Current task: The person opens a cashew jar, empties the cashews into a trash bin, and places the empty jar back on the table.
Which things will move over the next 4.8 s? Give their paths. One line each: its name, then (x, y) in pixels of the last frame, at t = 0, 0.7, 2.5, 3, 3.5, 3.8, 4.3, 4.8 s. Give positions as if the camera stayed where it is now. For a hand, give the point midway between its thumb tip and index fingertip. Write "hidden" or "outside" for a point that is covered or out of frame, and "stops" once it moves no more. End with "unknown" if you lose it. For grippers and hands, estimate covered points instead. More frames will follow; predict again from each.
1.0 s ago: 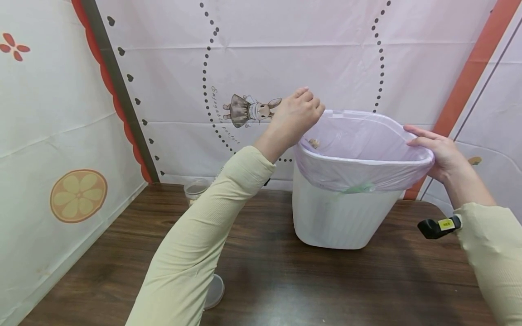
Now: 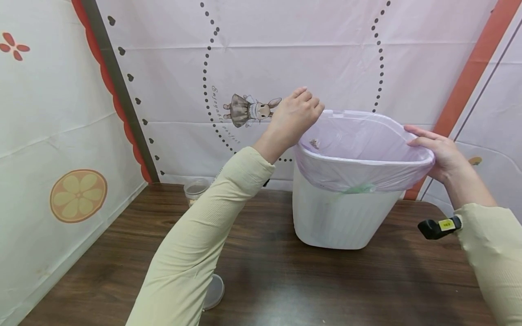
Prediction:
empty clear plastic jar: (309, 131) (308, 127) (287, 120) (277, 125) (267, 135) (264, 141) (260, 153) (257, 168)
left hand: (308, 109) (300, 108) (279, 119) (271, 128) (260, 139) (257, 145) (252, 161) (253, 178)

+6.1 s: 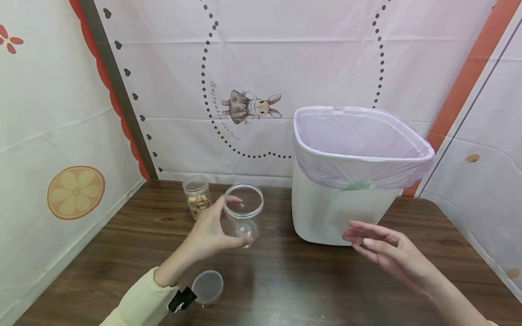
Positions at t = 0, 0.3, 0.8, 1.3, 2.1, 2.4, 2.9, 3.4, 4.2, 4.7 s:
empty clear plastic jar: (243, 216) (242, 227) (240, 246) (240, 260) (239, 273) stops
left hand: (243, 222) (243, 234) (240, 251) (238, 265) (234, 276) (233, 277) (232, 277) (212, 267) (188, 236) (183, 228)
right hand: (357, 235) (342, 243) (328, 248) (319, 251) (315, 254) (316, 253) (314, 251) (309, 245) (290, 228) (274, 214)

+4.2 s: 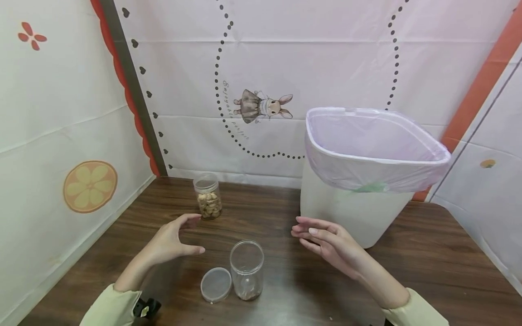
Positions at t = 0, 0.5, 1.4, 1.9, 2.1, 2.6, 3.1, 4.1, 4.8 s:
left hand: (198, 233) (193, 225) (191, 209) (191, 205) (192, 203) (197, 202) (204, 202) (209, 200) (210, 196)
right hand: (301, 228) (285, 213) (257, 195) (245, 188) (236, 187) (224, 185) (217, 183) (213, 181) (220, 181)

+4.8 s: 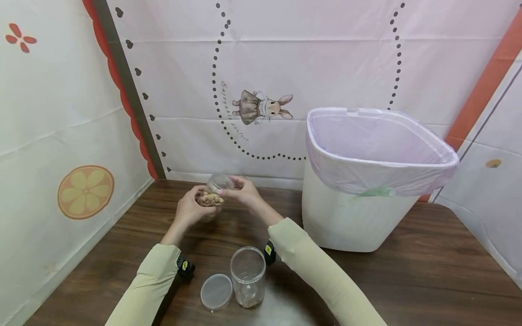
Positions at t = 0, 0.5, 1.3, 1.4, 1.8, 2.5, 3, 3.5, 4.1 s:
right hand: (219, 185) (223, 184) (232, 180) (233, 181) (234, 183) (233, 182) (231, 185) (231, 187) (232, 182)

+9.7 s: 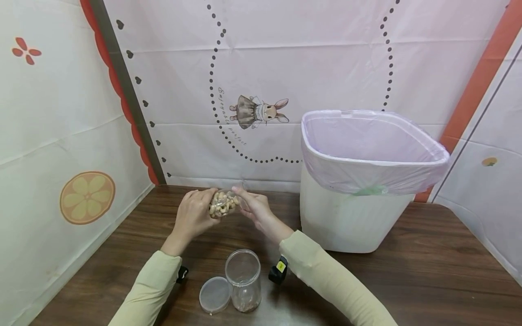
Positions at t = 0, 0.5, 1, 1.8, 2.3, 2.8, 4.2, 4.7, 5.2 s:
left hand: (213, 204) (213, 208) (215, 212) (217, 208) (217, 205) (215, 207) (215, 203) (219, 206) (220, 212)

